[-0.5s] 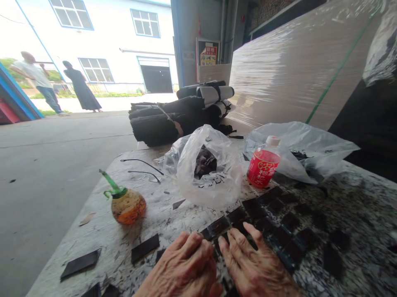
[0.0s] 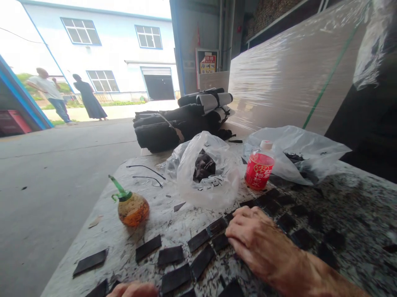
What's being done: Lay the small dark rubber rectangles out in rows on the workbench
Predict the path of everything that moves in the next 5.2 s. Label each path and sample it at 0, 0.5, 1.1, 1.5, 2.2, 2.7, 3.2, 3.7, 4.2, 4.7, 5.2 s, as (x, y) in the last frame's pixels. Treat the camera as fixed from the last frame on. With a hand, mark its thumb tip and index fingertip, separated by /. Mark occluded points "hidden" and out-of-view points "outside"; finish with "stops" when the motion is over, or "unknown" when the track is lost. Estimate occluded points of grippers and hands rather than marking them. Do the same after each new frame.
handful of dark rubber rectangles: hidden hidden hidden hidden (201, 168) (192, 177) (200, 162) (214, 160) (224, 157) (233, 159) (233, 161)
right hand: (231, 234)/(230, 236) (196, 164)/(196, 159) (199, 162)/(199, 158) (198, 181)/(194, 174) (201, 171)/(200, 167) (189, 182)/(188, 179) (197, 168)/(197, 166) (209, 162)/(213, 164) (219, 161)/(220, 159) (230, 161)/(227, 158) (229, 162)/(228, 161)

